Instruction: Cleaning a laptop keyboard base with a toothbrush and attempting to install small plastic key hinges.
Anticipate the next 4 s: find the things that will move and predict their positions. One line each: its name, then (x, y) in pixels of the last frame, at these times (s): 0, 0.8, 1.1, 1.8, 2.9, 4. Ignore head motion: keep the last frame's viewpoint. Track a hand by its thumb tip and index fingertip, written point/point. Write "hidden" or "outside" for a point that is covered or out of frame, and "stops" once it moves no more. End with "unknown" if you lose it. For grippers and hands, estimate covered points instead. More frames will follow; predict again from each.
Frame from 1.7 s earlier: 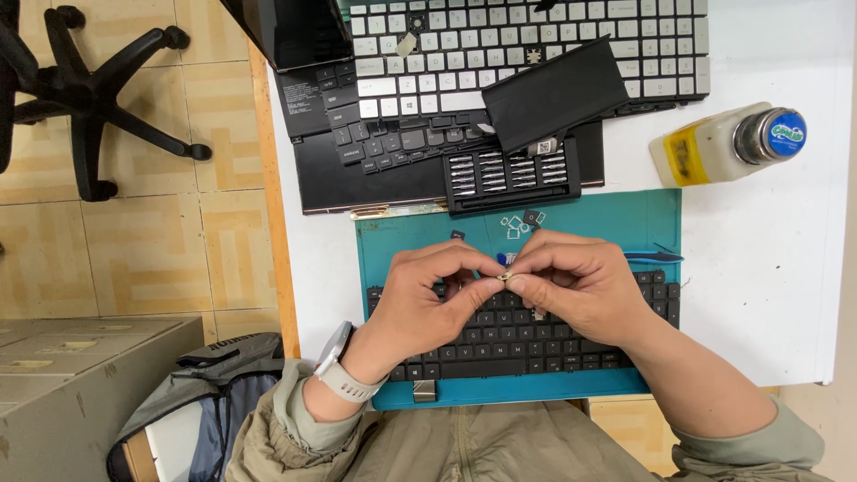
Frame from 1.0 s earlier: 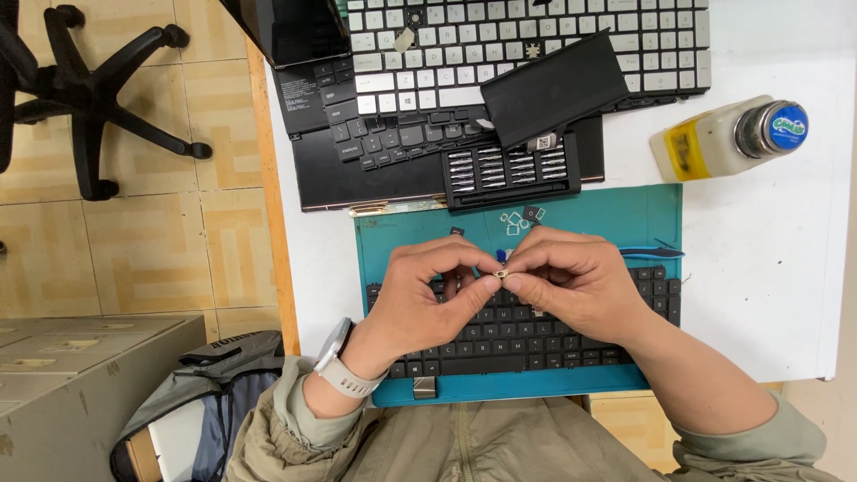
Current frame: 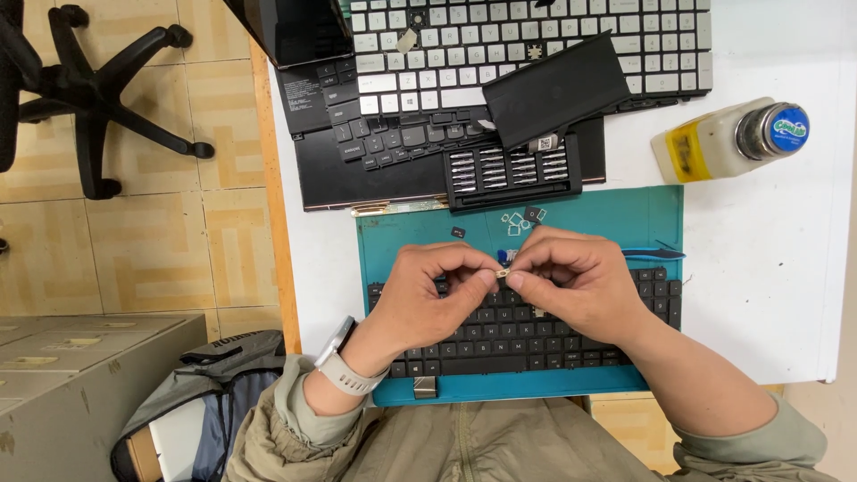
small white plastic key hinge: (502, 273) (502, 275) (504, 270) (467, 293) (463, 297) (453, 289)
left hand: (488, 270)/(501, 276) (489, 270)/(502, 281) (441, 246)/(462, 244) (412, 314)/(425, 289) (427, 271)/(438, 268) (446, 285)/(438, 299)
right hand: (510, 277)/(509, 282) (511, 272)/(511, 280) (515, 268)/(515, 276) (477, 292)/(476, 303) (474, 294)/(473, 305) (515, 282)/(501, 284)

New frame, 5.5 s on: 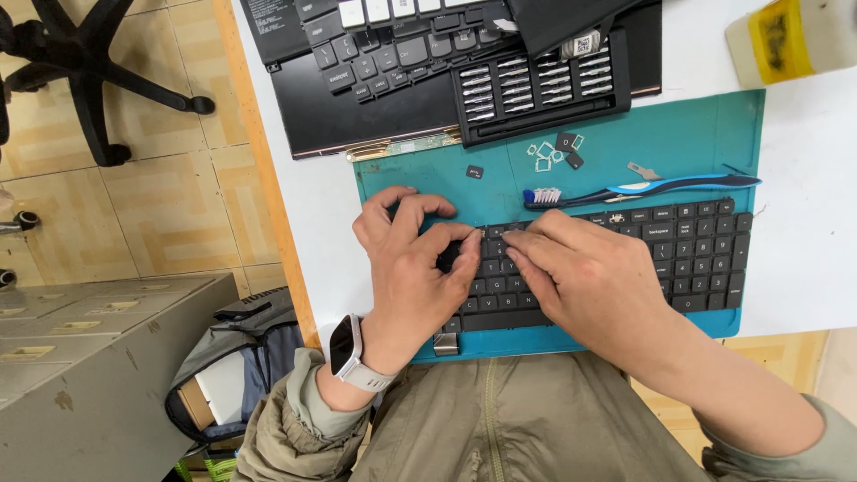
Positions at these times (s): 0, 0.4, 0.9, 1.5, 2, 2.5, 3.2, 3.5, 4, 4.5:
left hand: (473, 231)/(470, 243) (472, 230)/(469, 239) (473, 230)/(458, 211) (445, 240)/(449, 240) (433, 233)/(448, 236) (430, 229)/(444, 234) (434, 231)/(451, 234) (433, 230)/(450, 233) (449, 266)/(474, 250) (457, 258)/(474, 234)
right hand: (517, 244)/(508, 241) (510, 241)/(504, 238) (499, 232)/(496, 231) (496, 234)/(495, 229) (494, 232)/(492, 227) (496, 228)/(494, 226) (495, 231)/(493, 230) (494, 227)/(493, 226) (551, 206)/(531, 200) (560, 179)/(517, 188)

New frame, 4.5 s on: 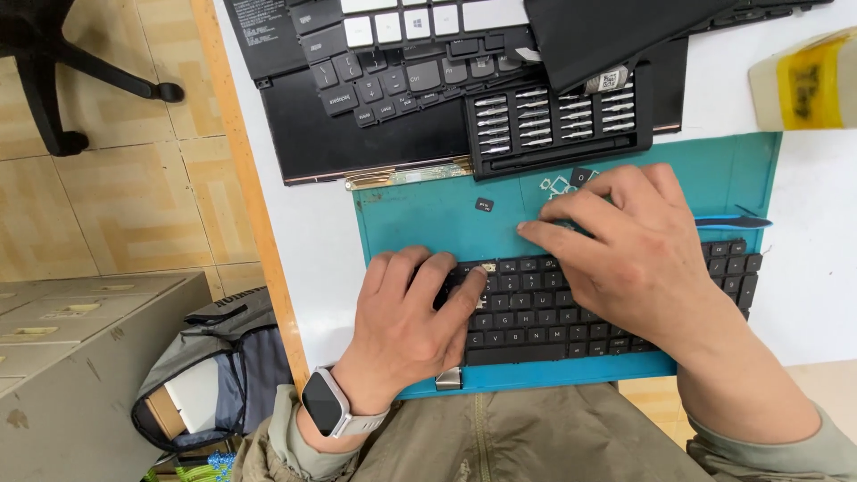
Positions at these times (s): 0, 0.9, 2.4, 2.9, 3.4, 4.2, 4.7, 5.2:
left hand: (462, 297)/(479, 271) (416, 283)/(439, 274) (418, 277)/(439, 275) (419, 278)/(439, 276) (430, 276)/(463, 279) (423, 278)/(478, 274) (434, 274)/(479, 274) (428, 279)/(468, 277)
right hand: (572, 217)/(527, 225) (493, 263)/(507, 269) (491, 259)/(505, 265) (491, 262)/(502, 261) (488, 259)/(501, 260) (503, 256)/(497, 252) (489, 266)/(501, 272) (500, 255)/(501, 271)

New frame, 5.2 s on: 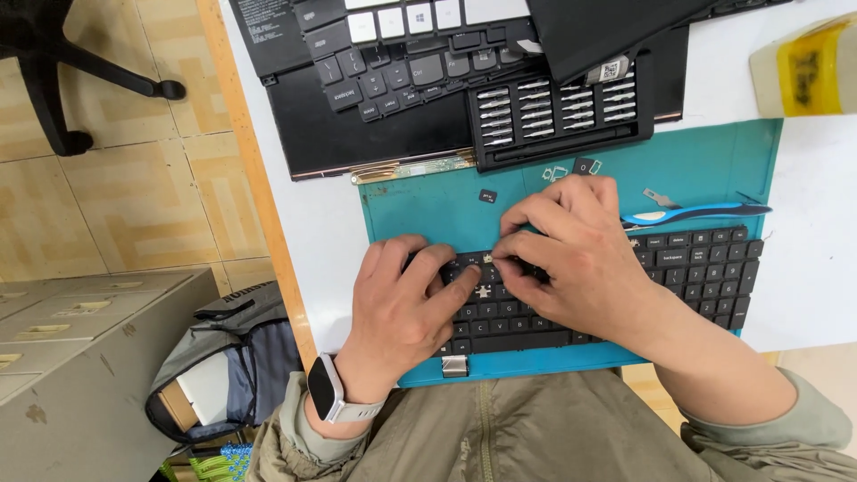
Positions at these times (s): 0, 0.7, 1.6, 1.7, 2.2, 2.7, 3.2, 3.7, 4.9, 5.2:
small white plastic key hinge: (489, 257) (491, 259) (514, 260) (513, 261) (519, 269) (504, 261) (492, 256) stops
left hand: (434, 269)/(473, 267) (440, 266)/(465, 255) (509, 264)/(512, 266) (507, 260)/(510, 270) (503, 266)/(504, 280) (489, 276)/(486, 287) (419, 236)/(427, 231) (440, 243)/(446, 244) (433, 254)/(483, 260) (446, 250)/(483, 259)
right hand: (505, 245)/(506, 260) (506, 261)/(510, 266) (552, 252)/(533, 255) (548, 254)/(529, 254) (523, 263)/(530, 271) (507, 279)/(518, 284) (500, 257)/(510, 257) (500, 252)/(510, 250) (501, 246)/(514, 253) (504, 242)/(514, 247)

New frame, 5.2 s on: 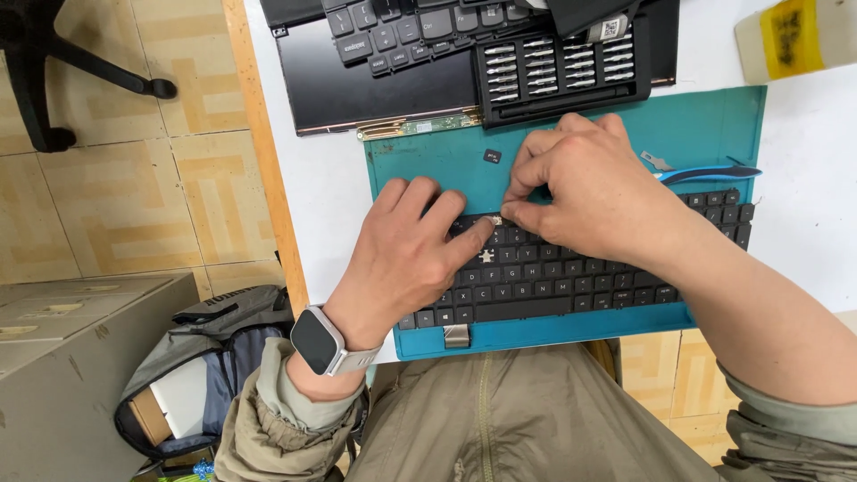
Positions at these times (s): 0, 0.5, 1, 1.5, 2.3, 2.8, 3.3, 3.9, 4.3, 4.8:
left hand: (451, 207)/(488, 216) (456, 212)/(489, 218) (463, 214)/(490, 217) (473, 226)/(500, 212) (476, 224)/(488, 206) (471, 220)/(486, 212) (466, 215)/(473, 216) (475, 227)/(485, 215) (478, 226)/(487, 213) (480, 237)/(474, 219)
right hand: (505, 210)/(515, 217) (502, 215)/(509, 217) (500, 216)/(507, 211) (521, 213)/(507, 216) (529, 227)/(504, 219) (553, 214)/(512, 212) (538, 214)/(500, 213) (556, 206)/(517, 212) (543, 211)/(509, 213) (517, 234)/(508, 221)

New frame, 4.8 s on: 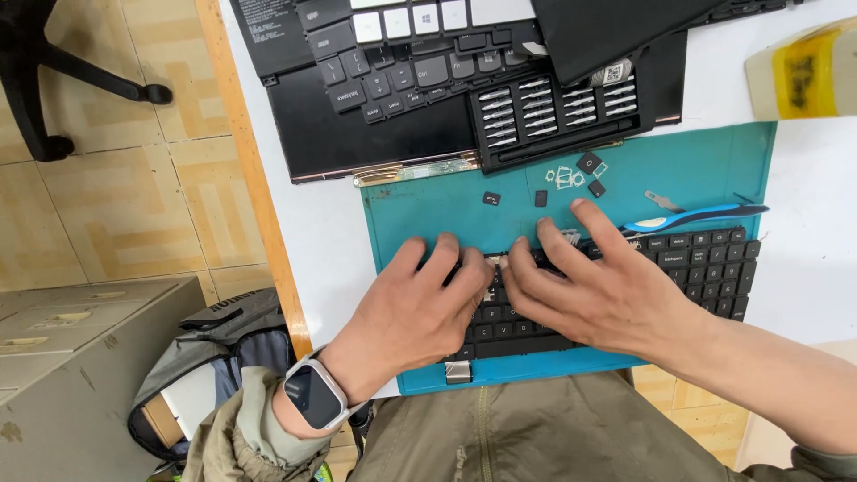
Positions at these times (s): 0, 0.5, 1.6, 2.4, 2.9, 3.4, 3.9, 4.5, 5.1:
small black keycap: (541, 198) (541, 198) hidden (551, 278) (543, 268) (524, 258) (509, 251) (498, 255) (500, 255)
left hand: (484, 283)/(477, 260) (471, 281)/(484, 271) (434, 228)/(448, 205) (552, 289)/(554, 279) (525, 270)/(537, 267) (492, 269)/(503, 250) (452, 310)/(479, 270) (461, 309)/(495, 272) (470, 312)/(494, 272)
right hand: (521, 275)/(513, 263) (585, 273)/(545, 263) (564, 183)/(539, 186) (567, 282)/(568, 299) (559, 276)/(566, 269) (534, 258)/(540, 264) (511, 262)/(518, 260) (506, 262)/(530, 266) (513, 265)/(516, 258)

